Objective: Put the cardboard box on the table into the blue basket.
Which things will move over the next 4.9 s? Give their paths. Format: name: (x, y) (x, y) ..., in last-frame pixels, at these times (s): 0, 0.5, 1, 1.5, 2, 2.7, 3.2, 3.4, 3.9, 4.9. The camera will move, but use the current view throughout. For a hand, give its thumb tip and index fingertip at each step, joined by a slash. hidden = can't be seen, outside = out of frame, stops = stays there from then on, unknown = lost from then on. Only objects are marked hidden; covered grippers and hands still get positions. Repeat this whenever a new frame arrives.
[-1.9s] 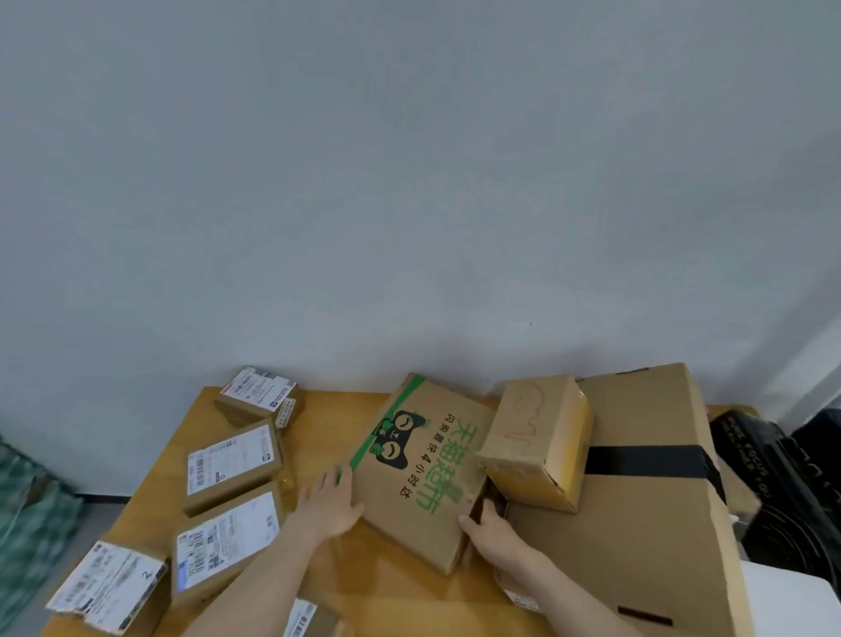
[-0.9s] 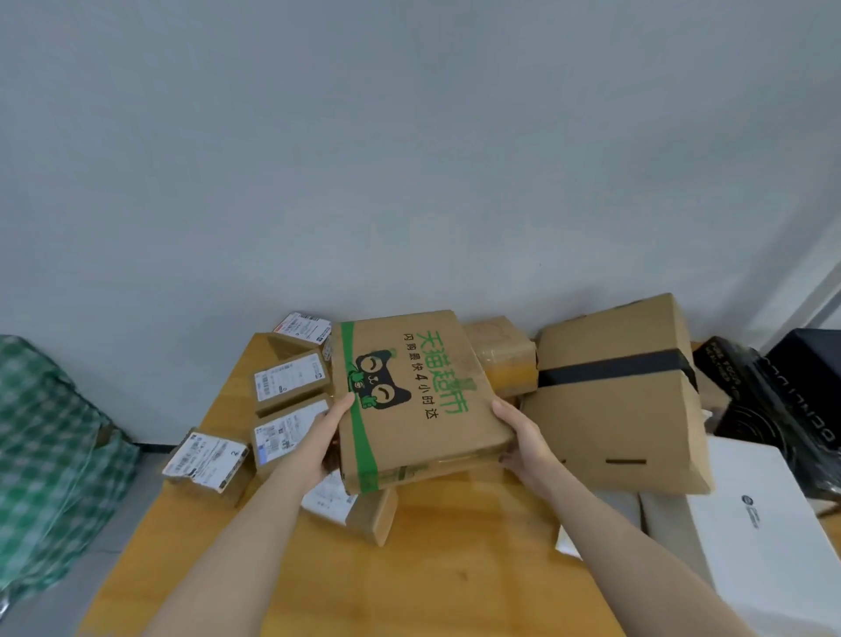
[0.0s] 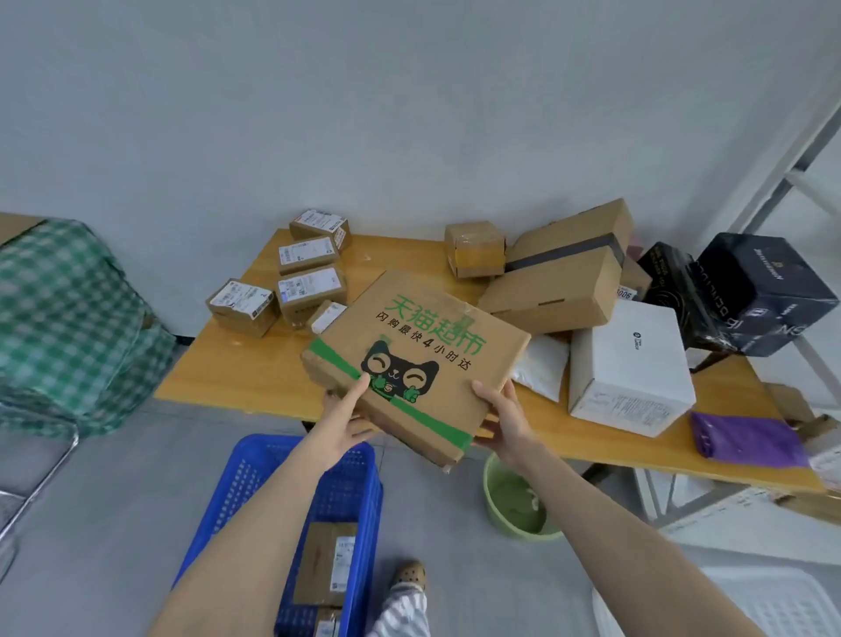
cardboard box with green print and cat logo: (415, 364) (424, 410) (357, 439) (290, 466) (282, 547) (290, 560) (292, 554) (304, 557) (320, 528) (347, 499)
left hand: (373, 380)/(349, 381) (346, 442)/(328, 439) (239, 490)/(225, 479) (82, 554)/(110, 493) (118, 504)/(140, 530) (166, 522)/(172, 533) (168, 513)/(177, 524) (187, 498)/(201, 516) (227, 503)/(228, 496) (290, 499)/(284, 489)
right hand: (465, 385)/(484, 373) (518, 433)/(517, 442) (407, 451)/(413, 461) (272, 545)/(286, 498) (301, 522)/(267, 553) (294, 542)/(299, 563) (302, 539)/(304, 554) (314, 538)/(319, 553) (323, 516)/(324, 519) (333, 515)/(340, 502)

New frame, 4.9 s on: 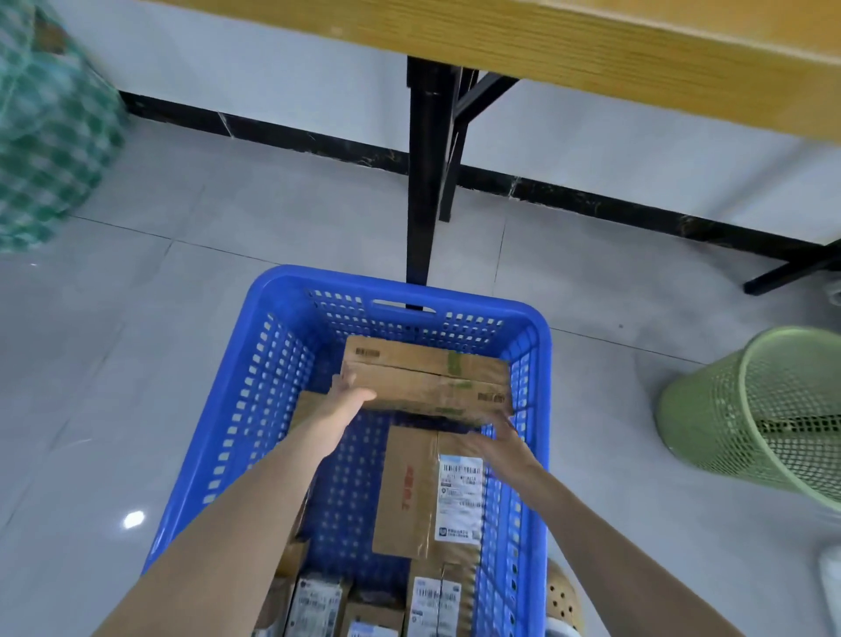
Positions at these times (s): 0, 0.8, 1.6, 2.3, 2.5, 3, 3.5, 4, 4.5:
left hand: (371, 390)/(353, 369) (370, 439)/(368, 363) unknown
right hand: (468, 433)/(472, 406) (504, 455)/(503, 393) unknown

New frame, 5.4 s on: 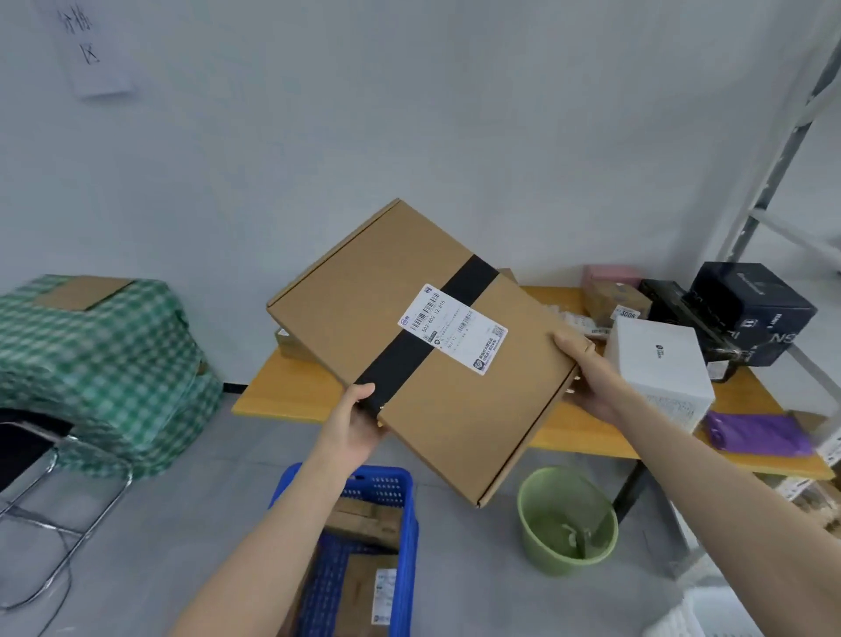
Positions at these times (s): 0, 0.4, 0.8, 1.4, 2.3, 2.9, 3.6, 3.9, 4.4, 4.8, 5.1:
large flat cardboard box with black tape: (427, 348) (326, 470) (313, 512) (304, 505) (324, 542) (326, 516) (334, 511) (333, 514) (332, 509) (329, 509) (319, 483)
left hand: (376, 388)/(381, 378) (269, 461)/(212, 399) (253, 522)/(276, 453) (258, 507)/(278, 471) (295, 558)/(315, 534) (297, 543)/(314, 501) (286, 514)/(296, 477) (271, 526)/(285, 488) (259, 519)/(293, 478) (263, 521)/(278, 474) (261, 506)/(265, 451)
right hand: (551, 334)/(549, 341) (347, 429)/(372, 388) (325, 464)/(335, 428) (326, 482)/(344, 438) (344, 606)/(358, 549) (348, 536)/(348, 500) (360, 531)/(357, 495) (361, 544)/(358, 504) (361, 522)/(359, 481) (363, 541)/(365, 505) (369, 519)/(376, 488)

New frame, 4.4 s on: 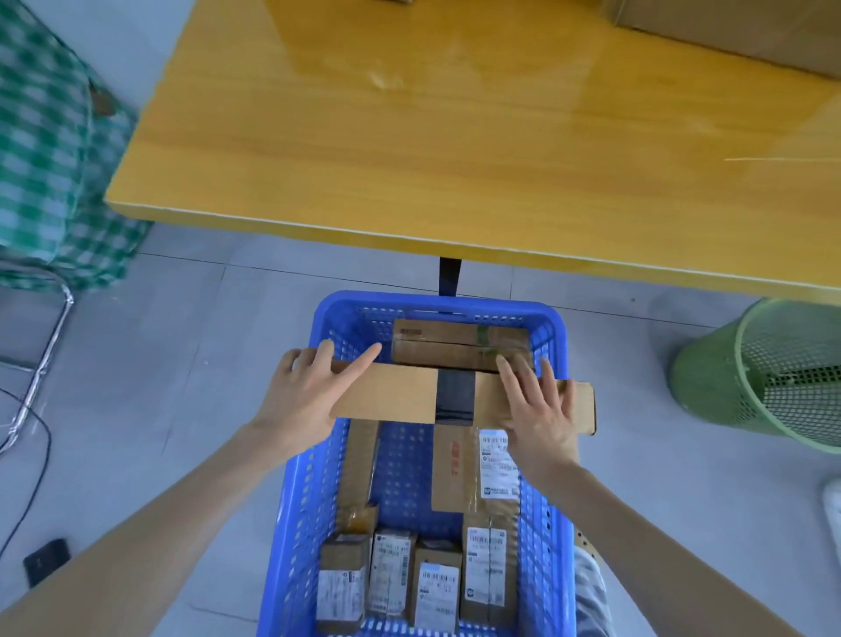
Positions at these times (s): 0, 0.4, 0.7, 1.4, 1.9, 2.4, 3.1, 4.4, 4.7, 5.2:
large flat cardboard box with black tape: (451, 397) (459, 409) (443, 364) (441, 423) (451, 418) (459, 404) (455, 388) (468, 363) stops
left hand: (310, 422)/(362, 344) (323, 443)/(335, 352) (312, 419)/(292, 304) (359, 473)/(399, 396) (358, 479)/(412, 384) (388, 435)/(431, 358) (400, 406)/(434, 331) (406, 483)/(389, 408) (370, 523)/(373, 427) unknown
right hand: (515, 422)/(507, 350) (538, 469)/(525, 396) (564, 446)/(571, 378) (521, 421)/(531, 419) (533, 392)/(545, 400) (551, 372)/(548, 379) (508, 418)/(506, 348) (626, 466)/(605, 396) (626, 540)/(610, 448) unknown

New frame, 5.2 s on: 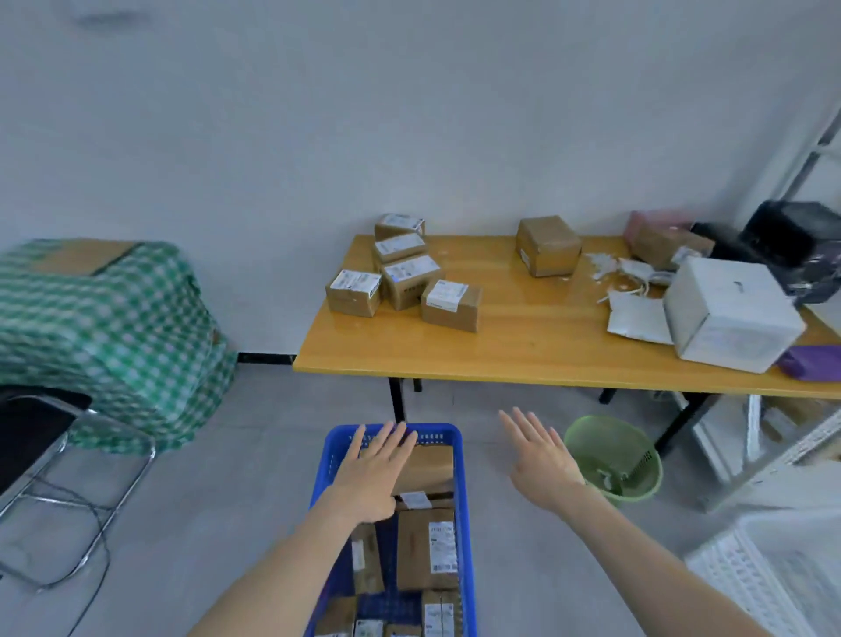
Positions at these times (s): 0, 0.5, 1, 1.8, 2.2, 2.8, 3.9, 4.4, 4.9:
left hand: (384, 487)/(411, 426) (584, 357)/(601, 295) (579, 298)/(610, 258) (535, 235)/(547, 210) (554, 236)/(554, 222) (557, 243)/(536, 224) unknown
right hand: (521, 458)/(506, 402) (753, 347)/(742, 289) (757, 330)/(727, 284) (620, 237)/(600, 216) (588, 230)/(575, 213) (564, 238)/(568, 242) unknown

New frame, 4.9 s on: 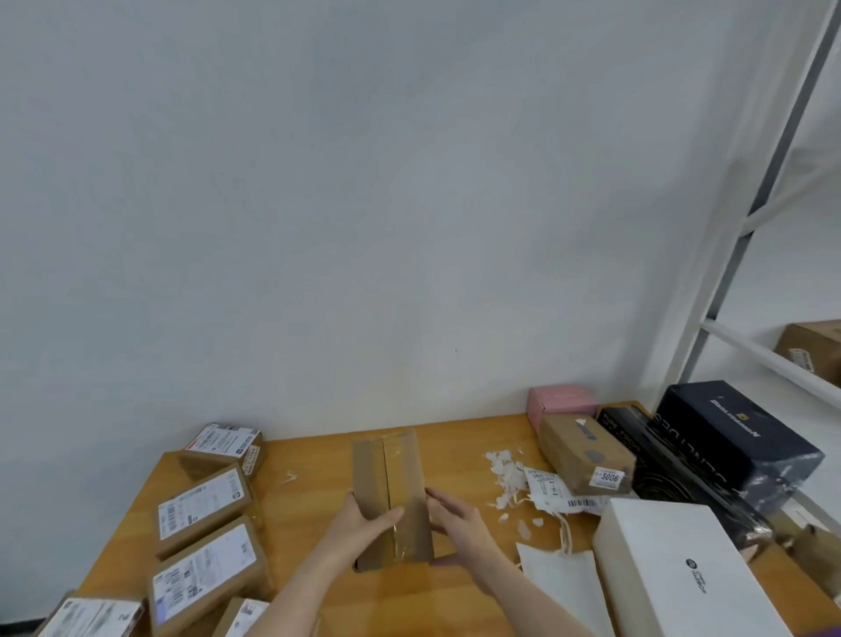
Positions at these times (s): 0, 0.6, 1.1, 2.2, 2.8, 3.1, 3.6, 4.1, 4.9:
small cardboard box with yellow tape: hidden (412, 567) outside hidden outside outside outside outside outside

